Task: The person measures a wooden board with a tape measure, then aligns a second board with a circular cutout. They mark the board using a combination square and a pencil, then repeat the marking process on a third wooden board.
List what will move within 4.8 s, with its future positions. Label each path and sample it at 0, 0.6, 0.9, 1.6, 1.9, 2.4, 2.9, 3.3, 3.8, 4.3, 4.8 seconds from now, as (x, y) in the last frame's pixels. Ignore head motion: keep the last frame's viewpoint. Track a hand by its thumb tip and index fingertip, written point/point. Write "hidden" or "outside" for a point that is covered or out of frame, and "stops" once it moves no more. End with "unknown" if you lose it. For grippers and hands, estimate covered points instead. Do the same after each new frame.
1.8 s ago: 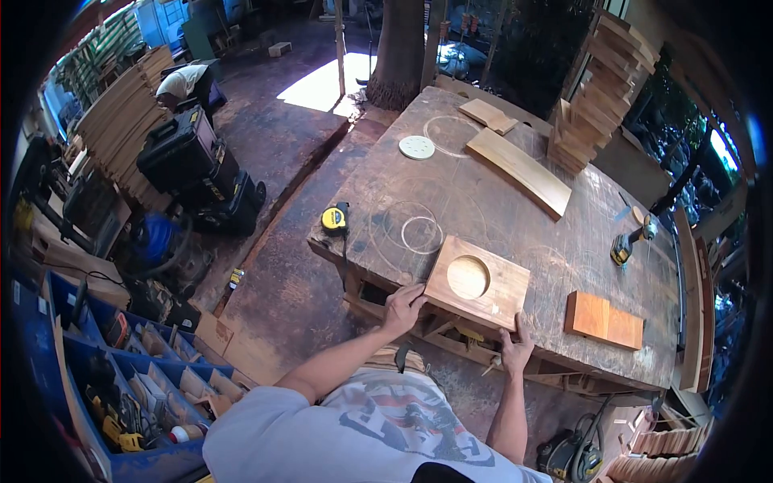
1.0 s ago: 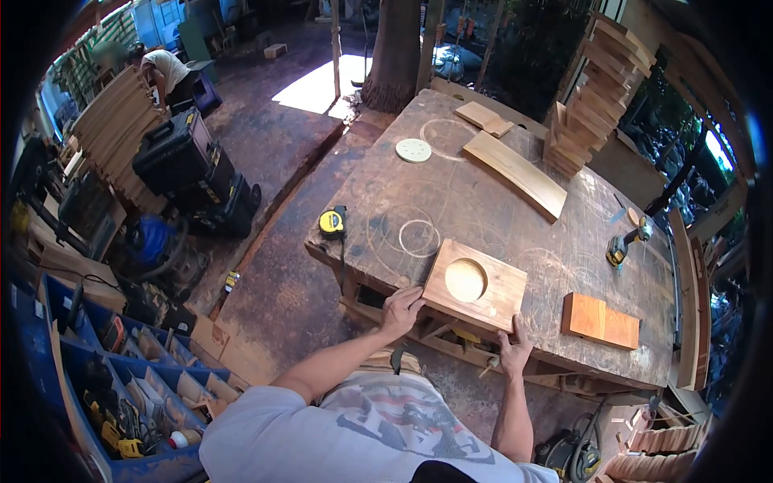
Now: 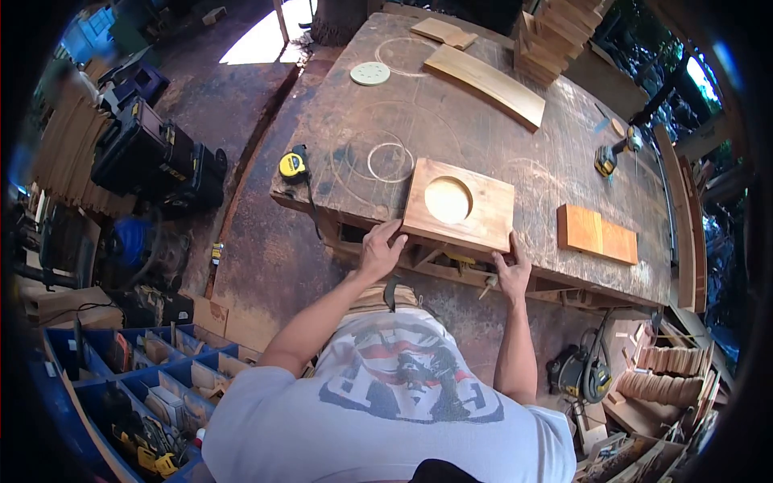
wooden board with circular cutout: (460, 205) (472, 207) (472, 207) (477, 201) (470, 200) (473, 195) (471, 201) (469, 202) (481, 195) (509, 186) (517, 203)
metal try square with black handle: (601, 122) (601, 122) (601, 122) (601, 122) (601, 122) (607, 118) (611, 117) (609, 116) (601, 101) (640, 173) (547, 218)
left hand: (403, 238)/(398, 220) (397, 254)/(393, 225) (438, 259)/(444, 226) (456, 247)/(464, 223) (450, 254)/(458, 226) (457, 247)/(460, 227) (455, 246)/(456, 232) (452, 248)/(455, 232) (463, 244)/(466, 224) (497, 217)/(495, 187) (479, 206)/(507, 152)
right hand: (495, 255)/(510, 234) (490, 256)/(499, 241) (469, 275)/(471, 264) (576, 125)/(579, 130) (589, 126)/(595, 131) (598, 129)/(599, 133) (598, 128)/(598, 133) (598, 129)/(601, 133) (591, 104)/(589, 106) (623, 184)/(614, 183) (516, 219)/(505, 231)

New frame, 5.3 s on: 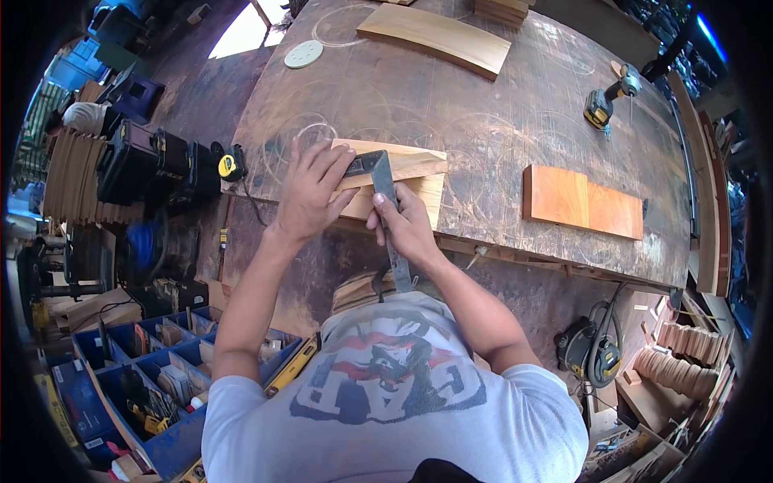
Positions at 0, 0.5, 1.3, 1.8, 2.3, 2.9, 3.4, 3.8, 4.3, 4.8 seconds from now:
wooden board with circular cutout: (384, 168) (379, 164) (374, 149) (372, 151) (371, 149) (391, 146) (383, 149) (372, 150) (373, 146) (363, 142)
metal try square with black handle: (383, 184) (394, 179) (391, 161) (385, 162) (384, 159) (396, 165) (390, 173) (386, 173) (384, 172) (380, 160)
pale wooden pencil: hidden hidden hidden hidden hidden hidden (189, 256) (524, 233) (446, 210) (431, 196)
left hand: (346, 190)/(352, 147) (358, 204)/(377, 164) (363, 189)/(383, 163) (356, 191)/(374, 163) (355, 187)/(377, 158) (357, 179)/(376, 151) (351, 180)/(368, 156) (354, 176)/(372, 149) (351, 180)/(366, 153) (348, 180)/(371, 151)
right hand: (377, 194)/(372, 200) (396, 196)/(381, 211) (394, 185)/(380, 208) (393, 188)/(384, 198) (392, 186)/(381, 196) (350, 288)/(287, 183) (306, 228)/(292, 217) (456, 213)/(469, 207) (410, 186)/(413, 179) (401, 178)/(406, 168)

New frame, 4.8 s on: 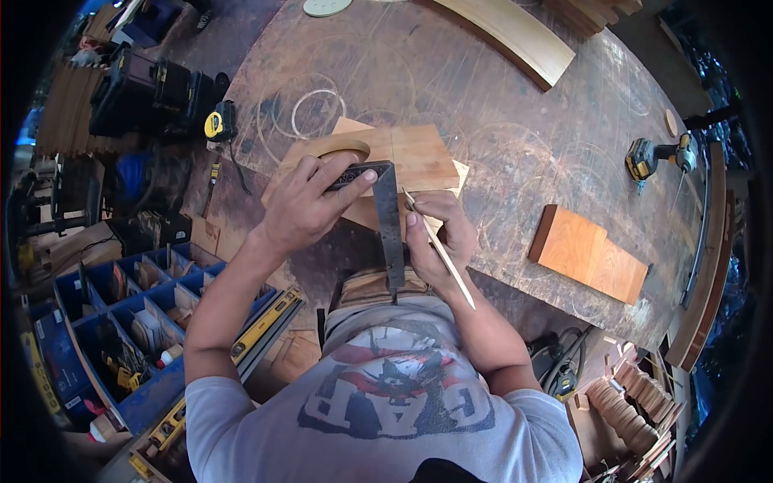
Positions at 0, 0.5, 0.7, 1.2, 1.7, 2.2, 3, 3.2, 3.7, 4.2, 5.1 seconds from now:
wooden board with circular cutout: (372, 155) (372, 149) (370, 147) (371, 146) (370, 144) (363, 145) (354, 172) (355, 171) (375, 178) (387, 181) (390, 182)
metal try square with black handle: (386, 202) (388, 194) (385, 191) (386, 192) (386, 190) (380, 194) (342, 246) (255, 220) (311, 237) (316, 237) (310, 240)
pale wooden pencil: (440, 250) (435, 238) (446, 244) (443, 230) (441, 228) (486, 256) (467, 192) (448, 184) (442, 233) (447, 243) (453, 262)
left hand: (344, 196)/(379, 173) (342, 191)/(377, 163) (343, 189)/(374, 161) (345, 188)/(374, 160) (344, 185)/(373, 157) (338, 186)/(366, 163) (328, 225)/(318, 199) (279, 206)/(266, 193) (301, 211)/(297, 181) (307, 208)/(302, 185) (305, 203)/(298, 180)
right hand: (409, 215)/(419, 206) (406, 203)/(413, 195) (412, 212)/(414, 205) (408, 200)/(412, 190) (407, 195)/(412, 185) (448, 225)/(445, 224) (436, 203)/(433, 213) (427, 204)/(443, 197) (418, 248)/(431, 236) (428, 256)/(437, 254) (437, 266)/(445, 258)

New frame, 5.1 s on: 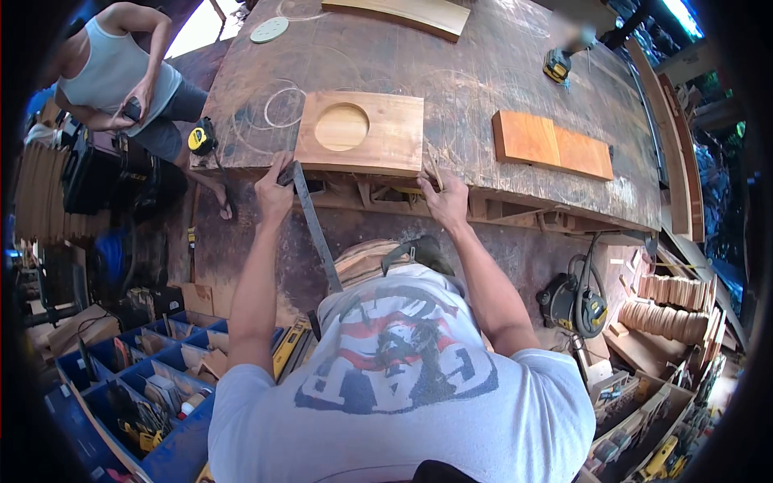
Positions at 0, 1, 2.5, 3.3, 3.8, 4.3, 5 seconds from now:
metal try square with black handle: (306, 203) (388, 348) (598, 154) (594, 150) (592, 156) (596, 131) (638, 61)
pale wooden pencil: (435, 173) (498, 173) (617, 173) (612, 172) (613, 182) (606, 164) (636, 105)
left hand: (293, 169)/(284, 149) (395, 339)/(396, 340) (556, 181)/(539, 165) (526, 182)/(507, 162) (524, 194)/(508, 166) (501, 270)/(478, 253) (497, 313)/(477, 304)
right hand: (422, 180)/(427, 173) (487, 170)/(472, 164) (616, 159)/(614, 153) (613, 163)/(610, 158) (614, 170)/(611, 163) (613, 148)/(603, 140) (638, 92)/(629, 78)

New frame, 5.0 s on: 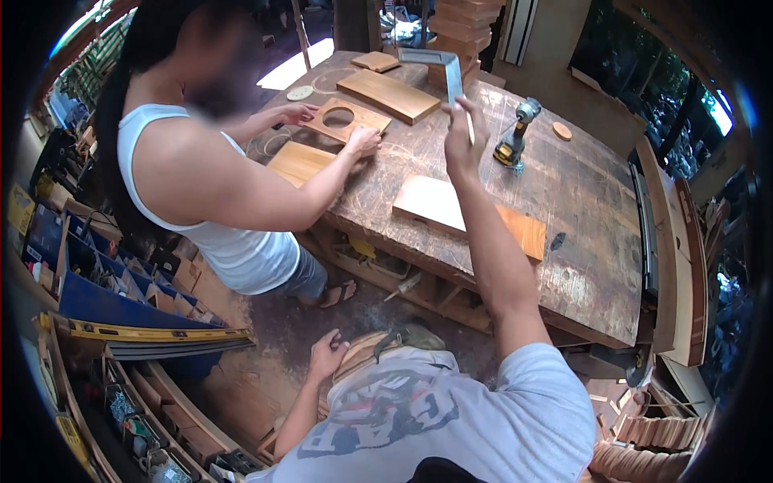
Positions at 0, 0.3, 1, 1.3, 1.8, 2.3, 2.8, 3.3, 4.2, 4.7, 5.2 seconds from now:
metal try square with black handle: (453, 77) (509, 208) (571, 231) stops
pale wooden pencil: (470, 124) (523, 253) (575, 257) (570, 251) (568, 248) stops
left hand: (347, 344)/(336, 330) (373, 287)/(361, 275) (370, 206)/(367, 203) stops
right hand: (458, 106)/(455, 99) (518, 235)/(515, 229) (573, 246)/(572, 247) (570, 241)/(572, 242) (565, 237)/(569, 238) (563, 240)/(569, 239) (562, 242)/(568, 241) stops

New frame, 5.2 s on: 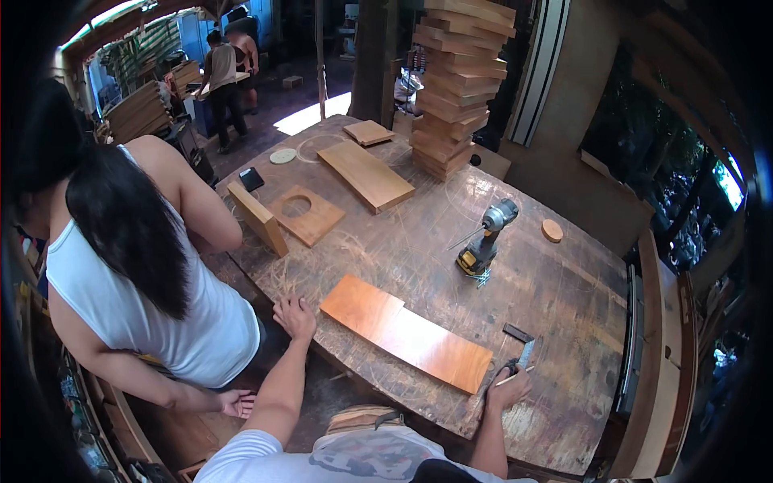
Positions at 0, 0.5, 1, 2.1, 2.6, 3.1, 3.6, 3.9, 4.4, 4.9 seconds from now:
pale wooden pencil: (513, 377) (513, 377) (513, 377) (507, 377) (505, 375) (483, 447) (549, 440) (551, 441) (555, 441) (501, 453)
left hand: (303, 302)/(302, 297) (303, 302)/(302, 297) (303, 302)/(302, 297) (300, 296)/(296, 291) (297, 293)/(295, 288) (392, 353)/(393, 345) (569, 421)/(562, 420) (567, 433)/(557, 434) (557, 451)/(544, 451) (503, 462)/(495, 463)
right hand: (506, 371)/(519, 367) (505, 371)/(519, 366) (505, 371)/(519, 366) (506, 372)/(518, 369) (505, 372)/(517, 367) (470, 442)/(494, 434) outside (588, 474)/(592, 475) (594, 479)/(598, 479) outside

